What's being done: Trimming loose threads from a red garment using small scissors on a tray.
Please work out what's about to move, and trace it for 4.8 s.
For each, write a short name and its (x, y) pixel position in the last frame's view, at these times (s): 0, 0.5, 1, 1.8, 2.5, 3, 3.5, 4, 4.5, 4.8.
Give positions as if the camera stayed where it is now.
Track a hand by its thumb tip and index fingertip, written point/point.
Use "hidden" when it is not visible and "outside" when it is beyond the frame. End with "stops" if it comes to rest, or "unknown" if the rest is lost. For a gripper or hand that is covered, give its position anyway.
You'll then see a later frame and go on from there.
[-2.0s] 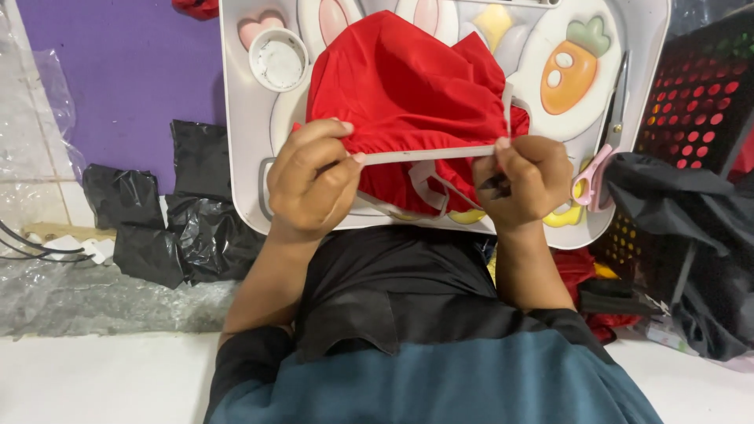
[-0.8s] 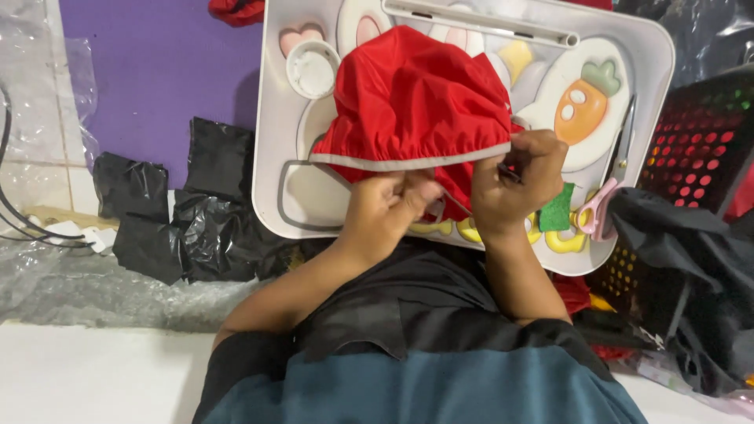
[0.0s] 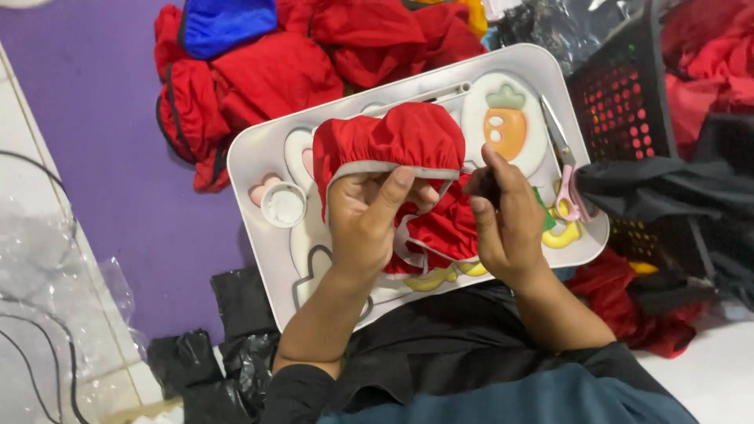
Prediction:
red garment with grey elastic trim: (401, 151) (431, 137) (440, 130) (453, 124) (470, 128) (476, 136) (475, 166) (473, 165) (475, 158) (444, 160)
small black thread snips: (485, 186) (506, 198) (511, 199) (490, 163) (525, 174) (536, 191) (542, 171) (544, 173) (484, 197) (498, 204)
left hand: (407, 168)/(416, 172) (454, 170)/(454, 166) (461, 167)/(462, 151) (458, 152)/(459, 143) (469, 152)/(477, 153) (493, 230)/(496, 213) (472, 167)/(477, 173) (456, 164)/(465, 170) (453, 149)/(473, 153) (365, 121)/(375, 144)
right hand: (481, 197)/(484, 148) (469, 169)/(474, 154) (492, 160)/(495, 161) (485, 168)/(504, 144) (506, 173)/(531, 151) (517, 155)/(519, 150) (507, 162)/(500, 168) (511, 155)/(503, 158) (490, 153)/(489, 157) (510, 145)/(502, 154)

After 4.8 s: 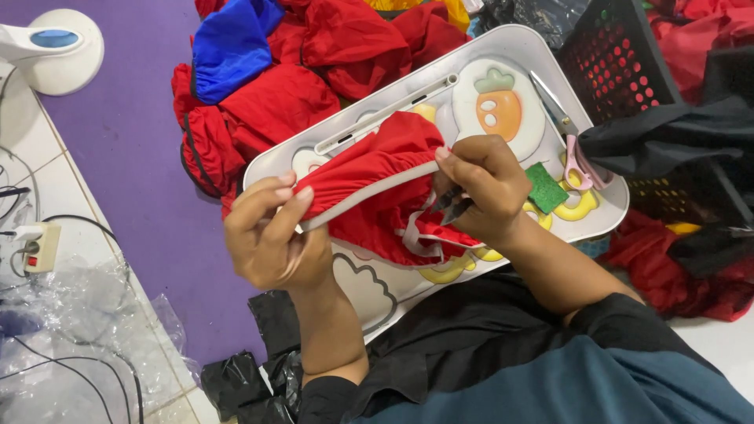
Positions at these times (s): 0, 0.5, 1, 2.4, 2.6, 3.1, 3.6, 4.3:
red garment with grey elastic trim: (383, 183) (398, 197) (410, 187) (381, 194) (385, 188) (385, 191) (396, 192) (397, 192)
small black thread snips: (452, 204) (450, 204) (486, 199) (484, 209) (482, 215) (496, 197) (530, 161) (508, 167)
left hand: (302, 175)/(312, 190) (368, 179)/(373, 187) (361, 188)/(361, 192) (353, 171)/(347, 177) (372, 177)/(369, 183) (348, 184)/(353, 201) (371, 191)/(376, 189) (383, 193)/(386, 191)
right hand: (442, 150)/(438, 160) (436, 157)/(437, 166) (482, 143)/(486, 153) (462, 190)/(449, 191) (441, 200)/(450, 174) (477, 149)/(478, 160) (482, 155)/(483, 158) (465, 152)/(461, 155)

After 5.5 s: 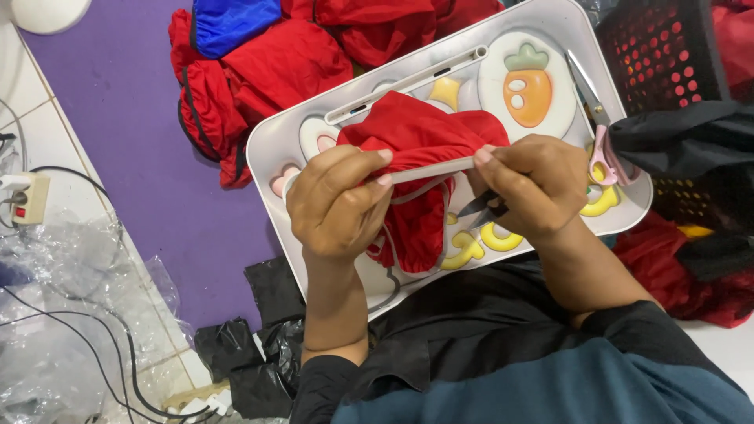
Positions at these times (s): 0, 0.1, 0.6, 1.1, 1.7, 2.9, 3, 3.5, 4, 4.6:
small black thread snips: (483, 207) (494, 207) (513, 201) (546, 169) (546, 133) (529, 187) (529, 187) (529, 187) (529, 161) (558, 128)
left hand: (397, 163)/(387, 182) (388, 163)/(377, 184) (379, 160)/(380, 191) (387, 159)/(382, 151) (376, 172)/(387, 182) (371, 158)/(387, 190) (370, 159)/(389, 190) (368, 158)/(386, 189) (409, 152)/(416, 148) (388, 154)/(399, 180)
right hand: (479, 151)/(480, 163) (493, 146)/(493, 159) (515, 141)/(515, 156) (498, 137)/(503, 127) (501, 113)/(502, 119) (525, 129)/(526, 142) (527, 129)/(526, 143) (524, 129)/(526, 145) (502, 122)/(485, 127) (520, 123)/(514, 121)

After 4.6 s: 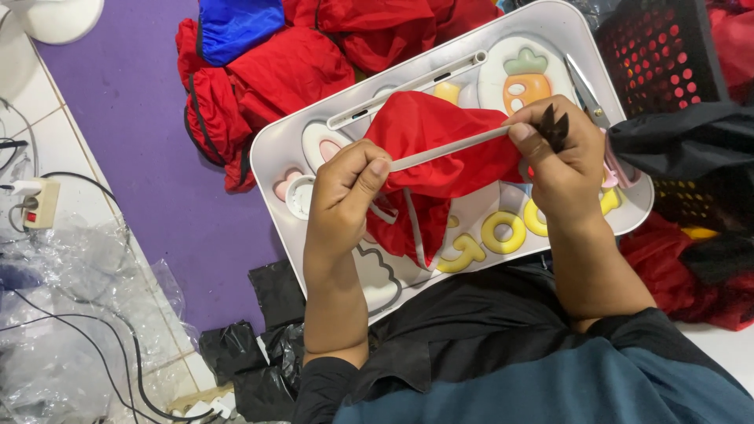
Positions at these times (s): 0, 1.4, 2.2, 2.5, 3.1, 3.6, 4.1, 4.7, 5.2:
red garment with grey elastic trim: (426, 159) (437, 144) (438, 143) (441, 143) (447, 150) (446, 153) (435, 141) (439, 149) (444, 146)
small black thread snips: (551, 130) (535, 178) (502, 207) (522, 227) (573, 121) (533, 151) (475, 198) (521, 199) (520, 187)
left hand: (384, 155)/(396, 181) (402, 156)/(401, 176) (417, 162)/(416, 170) (381, 160)/(377, 166) (380, 161)/(396, 185) (407, 166)/(412, 161) (412, 163)/(413, 170) (390, 165)/(394, 189) (435, 191)/(421, 157)
right hand: (515, 125)/(508, 123) (530, 137)/(530, 137) (492, 153)/(487, 165) (497, 159)/(502, 176) (520, 110)/(522, 114) (482, 136)/(480, 134) (460, 155)/(461, 155) (515, 143)/(514, 146) (521, 139)/(498, 138)

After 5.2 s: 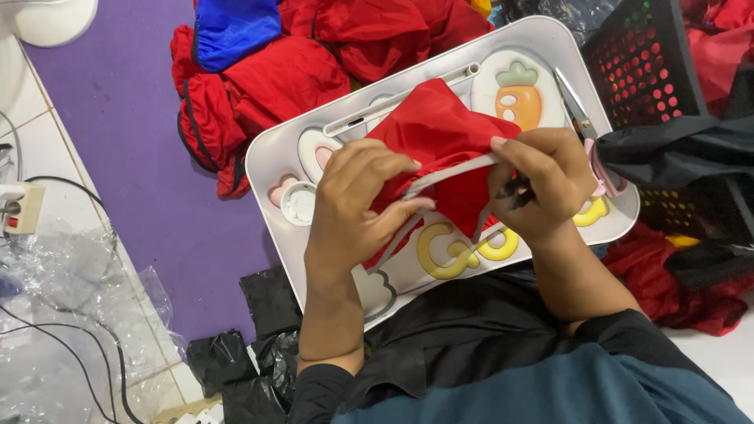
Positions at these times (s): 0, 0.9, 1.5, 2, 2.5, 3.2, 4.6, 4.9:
red garment with grey elastic trim: (442, 151) (438, 151) (442, 147) (438, 144) (432, 148) (430, 143) (439, 183) (439, 179)
small black thread snips: (516, 192) (511, 184) (507, 203) (504, 203) (510, 199) (487, 210) (480, 147) (471, 166)
left hand: (433, 195)/(419, 161) (401, 176)/(399, 177) (431, 167)/(407, 168) (412, 161)/(419, 157) (386, 166)/(393, 180) (412, 175)/(406, 182) (424, 173)/(434, 185) (419, 166)/(429, 174)
right hand: (517, 145)/(495, 143) (487, 138)/(494, 130) (478, 157)/(482, 156) (485, 146)/(486, 145) (500, 142)/(496, 141) (441, 211)/(471, 170) (448, 155)/(452, 151) (463, 178)/(450, 134)

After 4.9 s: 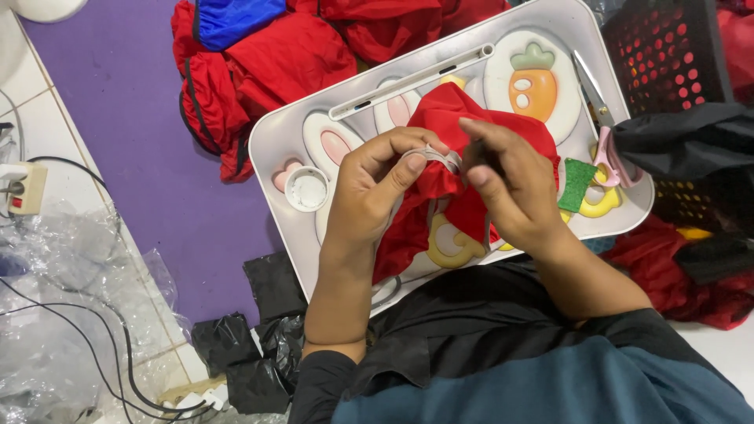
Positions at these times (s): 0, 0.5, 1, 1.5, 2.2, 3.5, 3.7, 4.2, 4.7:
red garment with grey elastic trim: (448, 171) (453, 157) (455, 156) (453, 162) (454, 156) (453, 156) stops
small black thread snips: (481, 157) (463, 167) (465, 168) (486, 162) (470, 172) (483, 169) (467, 171) (468, 169) (490, 162)
right hand: (472, 170)/(460, 123) (457, 186)/(459, 150) (462, 178)/(460, 153) (481, 171)/(478, 143) (466, 186)/(463, 154) (474, 181)/(470, 147) (463, 183)/(461, 154) (467, 184)/(465, 152) (485, 171)/(480, 139)

